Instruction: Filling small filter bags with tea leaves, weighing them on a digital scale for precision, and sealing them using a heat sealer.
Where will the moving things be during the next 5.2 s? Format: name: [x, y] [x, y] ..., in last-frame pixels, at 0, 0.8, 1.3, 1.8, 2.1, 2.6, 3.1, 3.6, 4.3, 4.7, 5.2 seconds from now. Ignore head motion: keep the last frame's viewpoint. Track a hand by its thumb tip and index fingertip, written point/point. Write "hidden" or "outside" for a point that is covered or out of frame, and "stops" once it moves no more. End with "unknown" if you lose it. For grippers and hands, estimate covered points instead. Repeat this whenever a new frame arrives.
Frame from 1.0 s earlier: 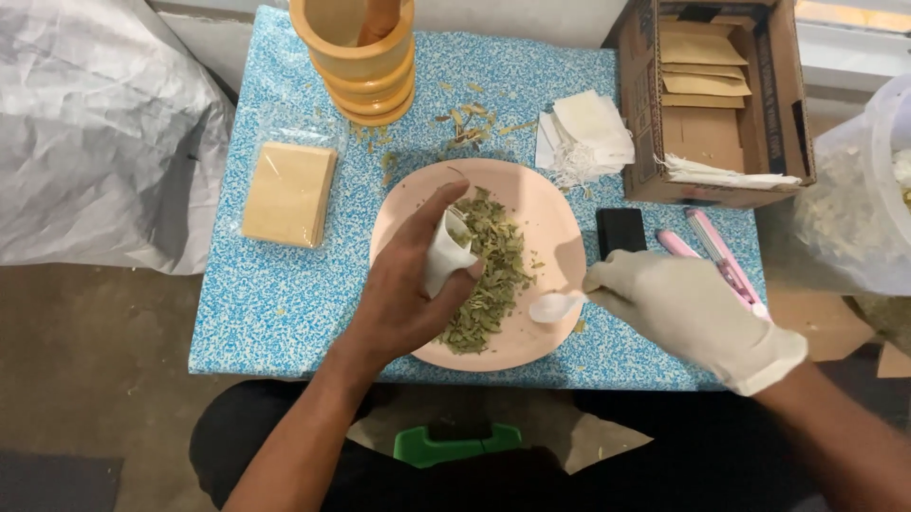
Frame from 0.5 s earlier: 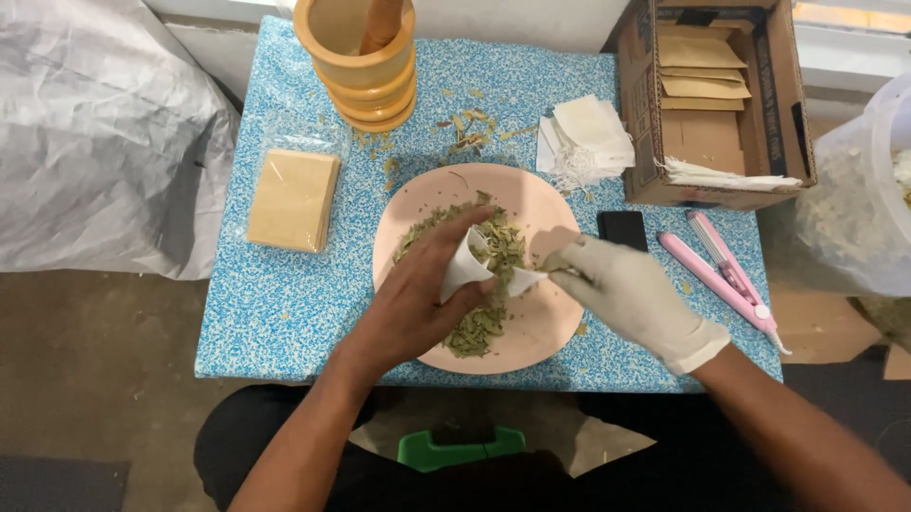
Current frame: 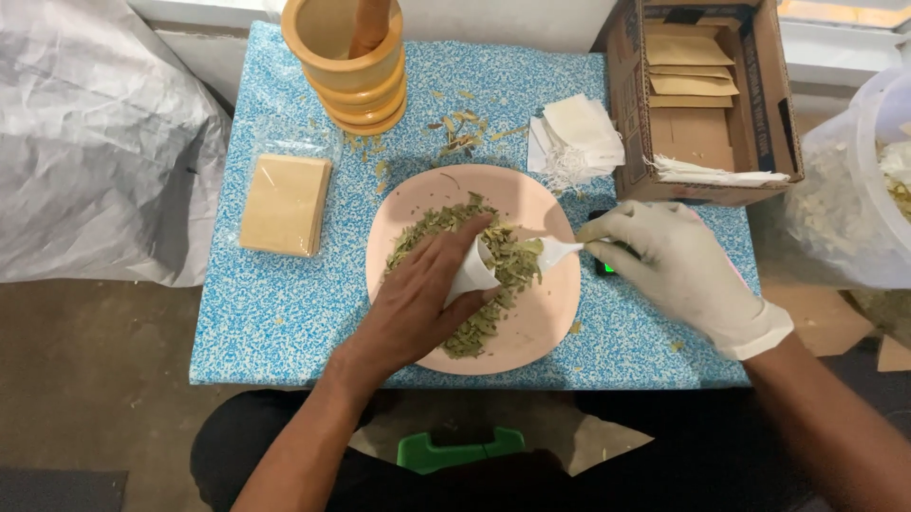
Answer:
white plastic spoon: [567, 249] [559, 252] [555, 250] [520, 267] [497, 250] [574, 206] [528, 292] stops
small white filter bag: [474, 270] [474, 267] [490, 279] [496, 287] [488, 269] [464, 248] [461, 252] [480, 267] [501, 252] [506, 263] [515, 259]
left hand: [492, 292]/[484, 216] [492, 288]/[485, 217] [501, 305]/[496, 231] [510, 313]/[500, 235] [502, 289]/[487, 227] [478, 262]/[464, 202] [479, 262]/[450, 181] [501, 283]/[481, 199] [483, 258]/[494, 242] [483, 260]/[494, 249] [493, 265]/[502, 251]
right hand: [594, 249]/[580, 237] [587, 252]/[579, 244] [583, 249]/[569, 242] [611, 229]/[560, 259] [562, 227]/[564, 285] [607, 213]/[621, 192] [543, 303]/[548, 296] [501, 275]/[506, 255] [525, 248]/[520, 231] [509, 272]/[513, 234] [549, 239]/[550, 228]

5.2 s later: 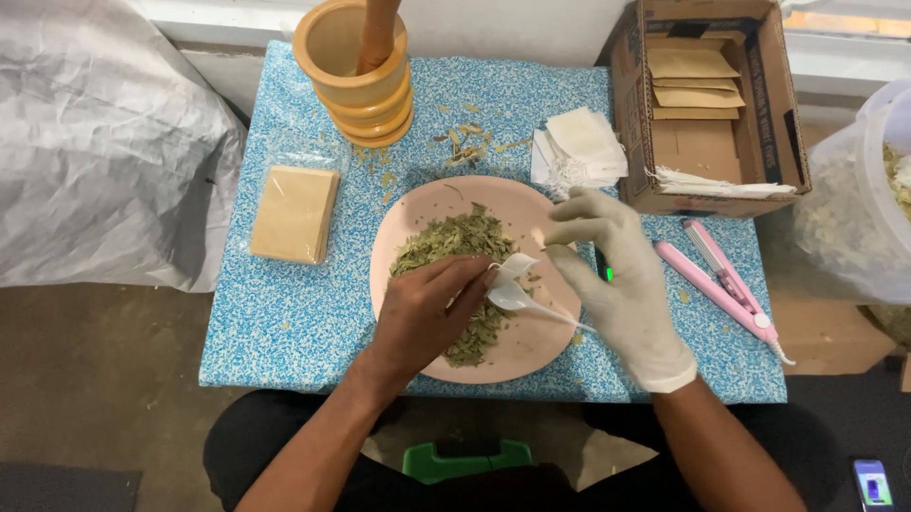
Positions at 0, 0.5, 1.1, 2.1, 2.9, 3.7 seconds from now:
small white filter bag: [512, 269] [510, 268] [507, 251] [615, 237] [626, 234] [614, 236]
left hand: [491, 275]/[499, 261] [485, 267]/[493, 253] [488, 261]/[493, 253] [426, 236]/[406, 176] [426, 226]/[434, 206] [422, 229]/[432, 210]
right hand: [546, 250]/[546, 239] [538, 256]/[534, 223] [534, 259]/[535, 248] [637, 236]/[640, 232] [740, 184]/[721, 172] [637, 232]/[638, 224]

